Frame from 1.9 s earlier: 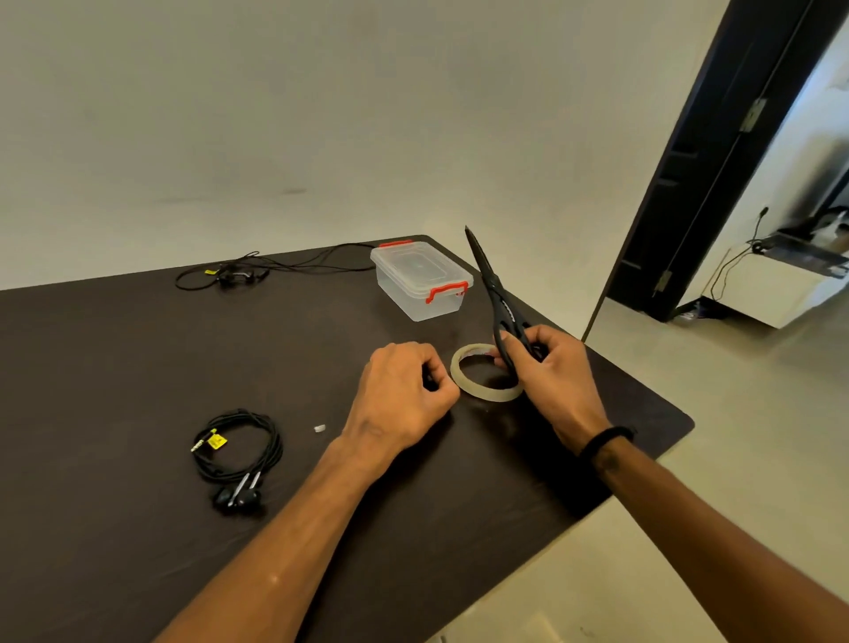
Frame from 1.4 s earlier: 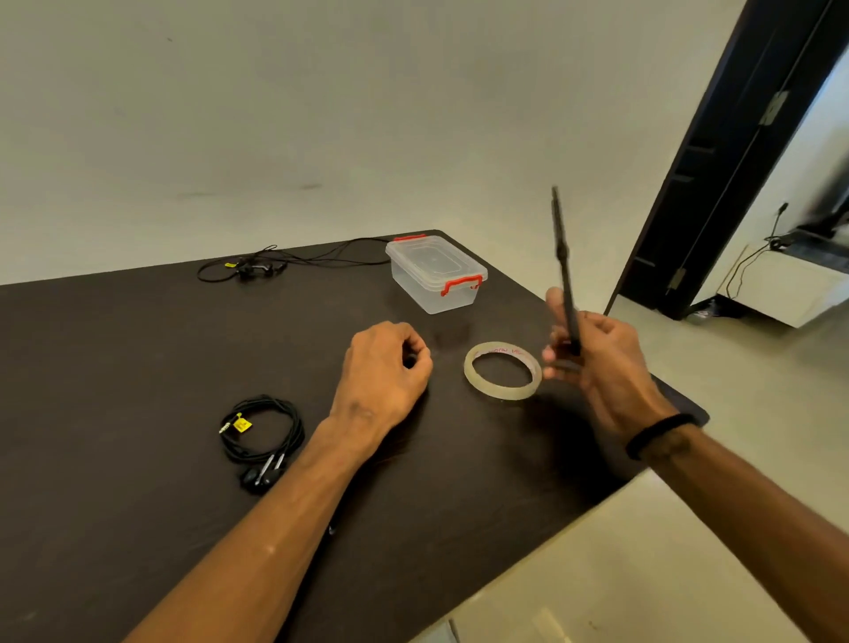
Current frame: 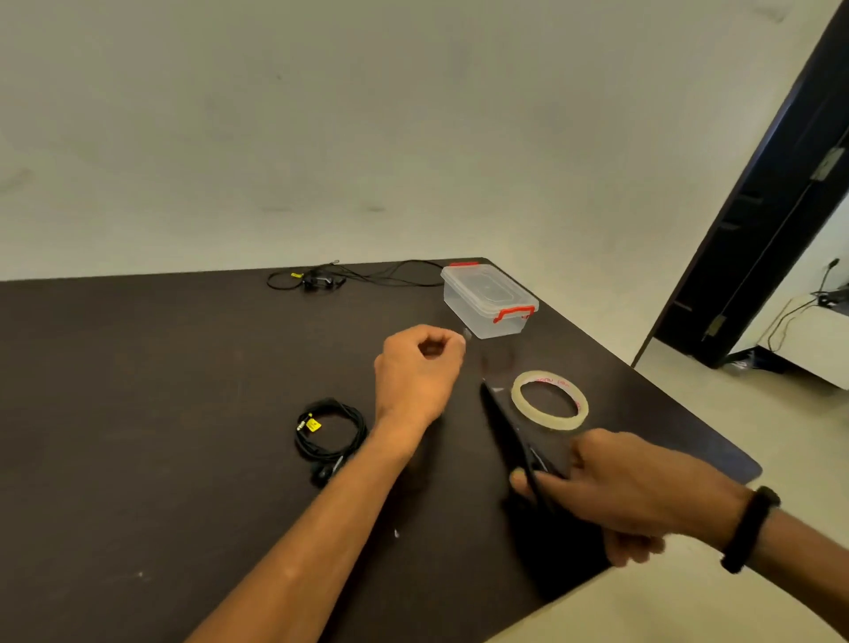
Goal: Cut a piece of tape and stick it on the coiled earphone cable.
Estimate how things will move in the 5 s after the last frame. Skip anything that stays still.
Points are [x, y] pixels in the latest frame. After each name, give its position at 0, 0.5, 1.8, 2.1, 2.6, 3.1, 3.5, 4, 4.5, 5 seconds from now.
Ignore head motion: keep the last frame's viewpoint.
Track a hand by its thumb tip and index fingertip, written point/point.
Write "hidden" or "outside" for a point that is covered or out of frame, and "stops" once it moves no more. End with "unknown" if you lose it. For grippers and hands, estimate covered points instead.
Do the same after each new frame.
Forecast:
black scissors: [517, 451] [412, 497] stops
small piece of clear tape: [467, 335] [375, 327] [349, 357] [348, 372] [343, 374] [333, 349] [310, 315] [308, 318] [329, 316] [346, 327]
black earphones with yellow tag: [330, 436] [330, 436] [338, 424] [342, 413] [330, 417] [324, 387] [302, 357] [301, 359] [326, 361] [347, 373]
left hand: [454, 339]/[461, 344] [361, 332]/[360, 327] [334, 388]/[333, 382] [332, 376]/[341, 372] [330, 370]/[336, 374] [326, 342]/[331, 344] [300, 308]/[307, 308] [293, 308]/[297, 304] [317, 313]/[322, 310] [329, 325]/[334, 325]
right hand: [510, 482]/[573, 517] [388, 376]/[393, 351] [363, 350]/[370, 333] [360, 371]/[356, 353] [352, 378]/[340, 360] [337, 348]/[352, 328] [321, 320]/[328, 294] [328, 349]/[322, 324] [346, 307]/[334, 307] [354, 342]/[361, 331]

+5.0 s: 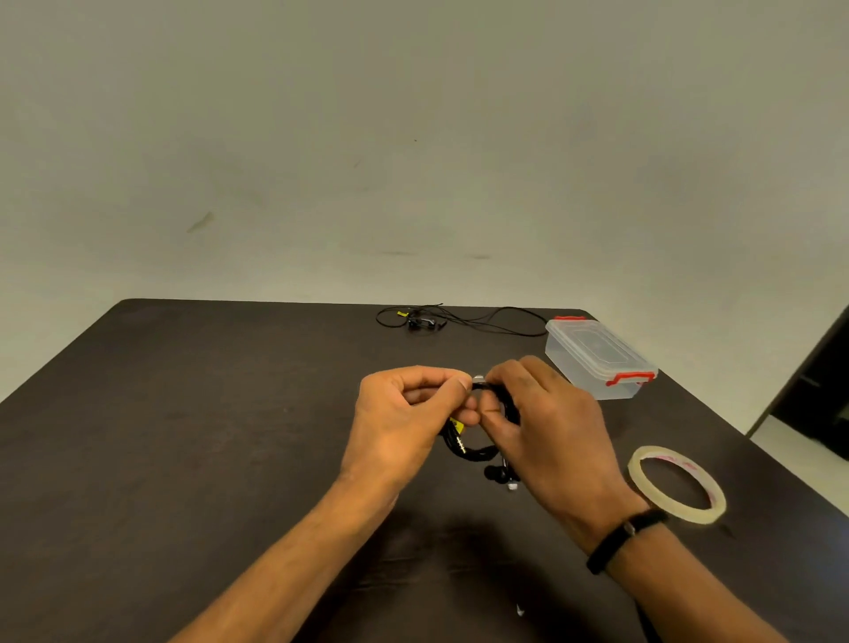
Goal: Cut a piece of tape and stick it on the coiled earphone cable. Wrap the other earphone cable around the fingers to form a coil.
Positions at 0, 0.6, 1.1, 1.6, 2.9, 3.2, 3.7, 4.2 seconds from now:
small piece of clear tape: [478, 382] [485, 390] [480, 399] [484, 410] [136, 498] [207, 408] [217, 409] [226, 410]
black earphones with yellow tag: [478, 430] [481, 431] [477, 440] [475, 458] [103, 569] [189, 443] [219, 441] [219, 441]
left hand: [464, 379]/[467, 380] [465, 382]/[473, 376] [474, 395]/[486, 411] [481, 409]/[484, 402] [94, 500]/[93, 505] [176, 405]/[172, 410] [260, 369]/[256, 382] [406, 367]/[404, 365]
right hand: [483, 397]/[490, 388] [495, 408]/[495, 394] [491, 415]/[491, 402] [487, 428]/[487, 417] [147, 512]/[158, 513] [218, 410]/[226, 409] [312, 385]/[321, 396] [460, 361]/[465, 354]

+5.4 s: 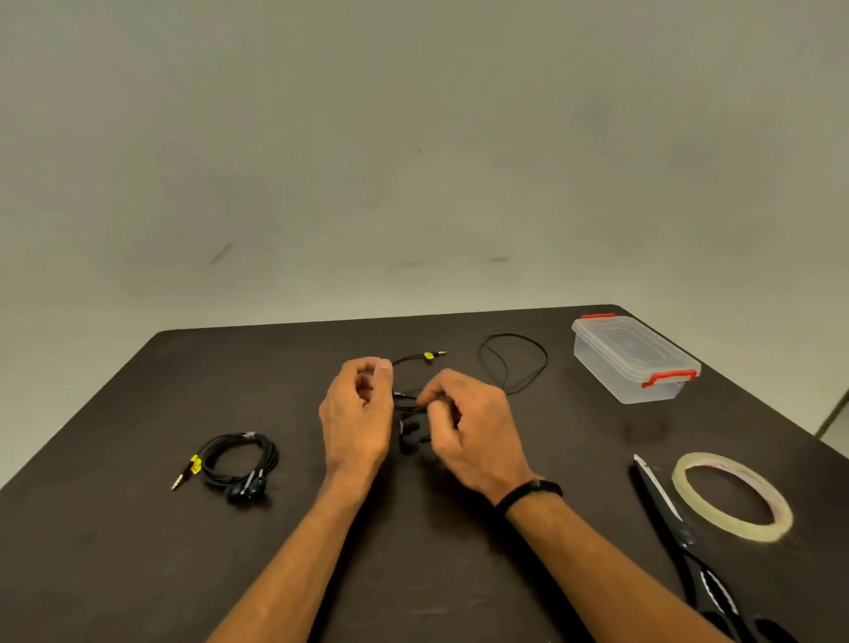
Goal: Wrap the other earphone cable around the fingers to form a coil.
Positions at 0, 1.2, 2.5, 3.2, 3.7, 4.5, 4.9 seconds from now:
black earphones with yellow tag: [414, 404] [453, 357] [474, 385] [439, 416] [441, 411] [436, 423] [424, 417]
left hand: [381, 362]/[384, 363] [412, 374]/[393, 335] [473, 386]/[456, 354] [365, 357]/[365, 365] [414, 344]/[433, 338] [413, 382]/[403, 405] [379, 336]/[373, 351]
right hand: [441, 396]/[426, 401] [497, 349]/[493, 346] [512, 324]/[512, 331] [488, 363]/[500, 341] [466, 367]/[454, 348] [466, 363]/[457, 380] [553, 371]/[554, 361]

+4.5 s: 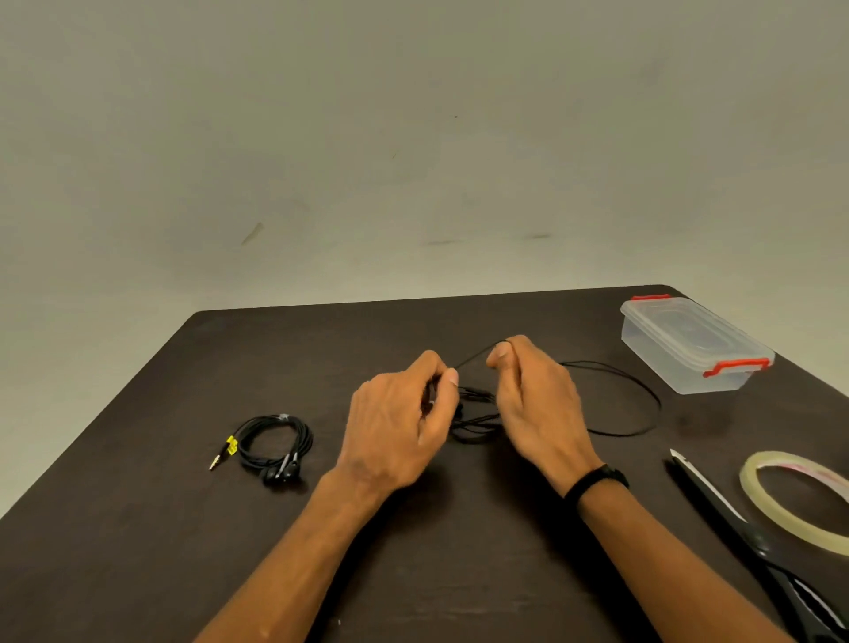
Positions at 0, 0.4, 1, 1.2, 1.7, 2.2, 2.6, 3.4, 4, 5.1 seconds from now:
black earphones with yellow tag: [475, 411] [461, 403] [473, 409] [463, 397] [425, 395] [432, 391] [422, 386] [411, 387] [417, 403] [446, 350]
left hand: [450, 368]/[440, 392] [414, 319]/[408, 334] [514, 312]/[505, 330] [486, 309]/[475, 338] [453, 276]/[446, 292] [448, 294]/[431, 310] [450, 276]/[433, 290] [459, 314]/[440, 337] [480, 303]/[470, 318] [417, 306]/[424, 336]
right hand: [507, 348]/[497, 366] [601, 358]/[601, 347] [518, 336]/[513, 316] [538, 325]/[531, 326] [563, 321]/[576, 282] [547, 324]/[534, 336] [558, 316]/[571, 291] [582, 315]/[566, 321] [486, 340]/[498, 286] [493, 334]/[492, 354]

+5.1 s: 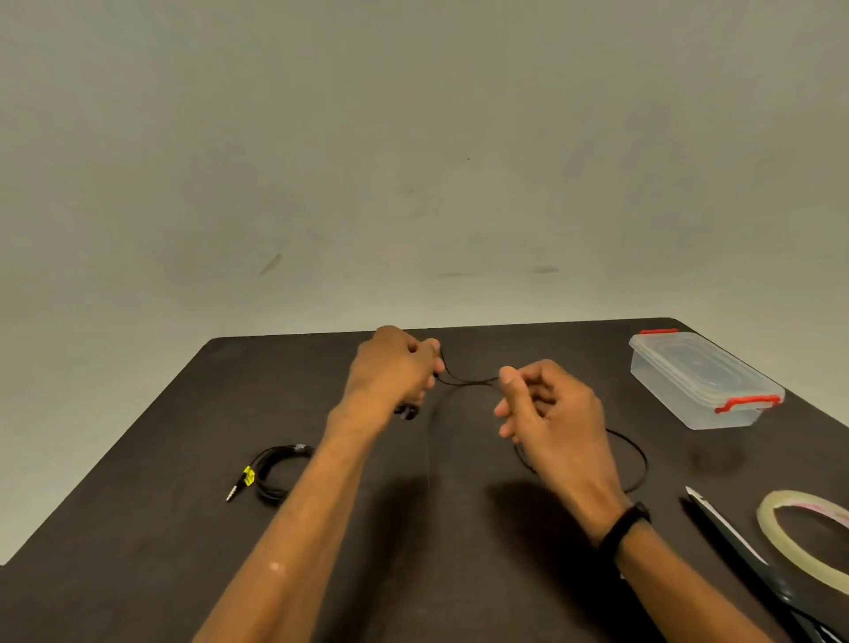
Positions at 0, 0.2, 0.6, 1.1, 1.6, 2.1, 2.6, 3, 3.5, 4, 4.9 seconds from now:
black earphones with yellow tag: [462, 383] [484, 437] [509, 450] [512, 469] [482, 443] [510, 416] [554, 399] [565, 401] [505, 421] [509, 417] [504, 435]
left hand: [433, 339]/[439, 369] [497, 389]/[500, 426] [498, 414]/[501, 435] [516, 358]/[509, 407] [420, 273]/[387, 343] [488, 336]/[445, 394] [545, 366]/[539, 408] [549, 418]/[526, 460] [518, 346]/[459, 363] [503, 376]/[477, 409] [503, 336]/[446, 366]
right hand: [509, 369]/[508, 389] [508, 375]/[476, 411] [494, 390]/[468, 404] [507, 375]/[505, 396] [451, 403]/[481, 445] [550, 328]/[571, 367] [609, 334]/[618, 348] [639, 331]/[596, 352] [536, 346]/[489, 426] [641, 310]/[548, 355] [540, 339]/[484, 424]

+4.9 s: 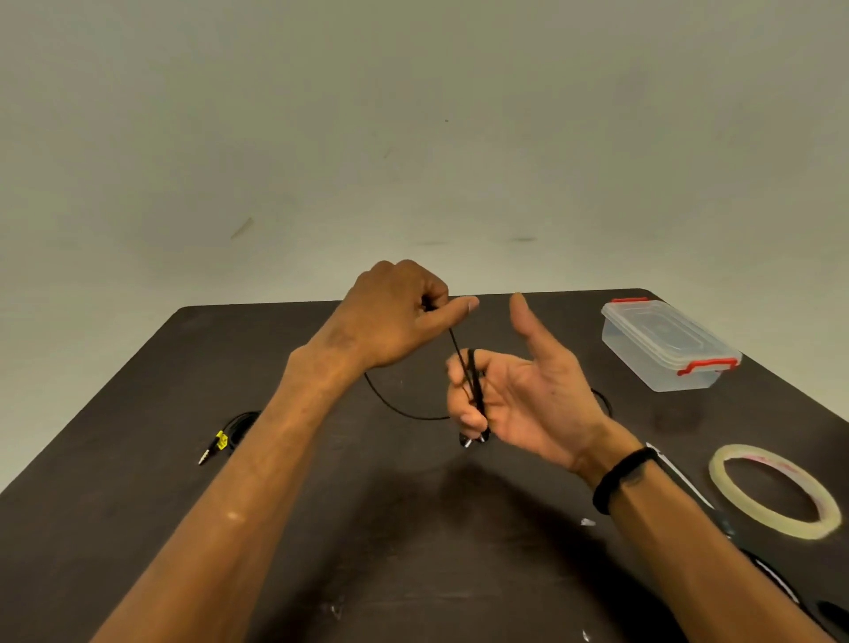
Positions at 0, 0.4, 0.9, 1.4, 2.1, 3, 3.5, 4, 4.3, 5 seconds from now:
black earphones with yellow tag: [475, 394] [473, 414] [529, 349] [493, 376] [519, 376] [444, 393] [538, 342] [470, 382] [454, 376] [502, 366]
left hand: [476, 298]/[419, 327] [484, 313]/[445, 356] [495, 372]/[450, 399] [480, 267]/[424, 311] [493, 393]/[416, 394] [442, 255]/[412, 297] [490, 363]/[445, 396] [493, 284]/[428, 317] [470, 284]/[408, 320] [485, 334]/[445, 371]
right hand: [512, 300]/[455, 384] [572, 272]/[482, 346] [630, 277]/[510, 288] [536, 295]/[450, 348] [547, 352]/[530, 335] [544, 273]/[484, 368] [652, 285]/[548, 300] [501, 303]/[459, 399] [548, 269]/[489, 354] [555, 287]/[490, 342]

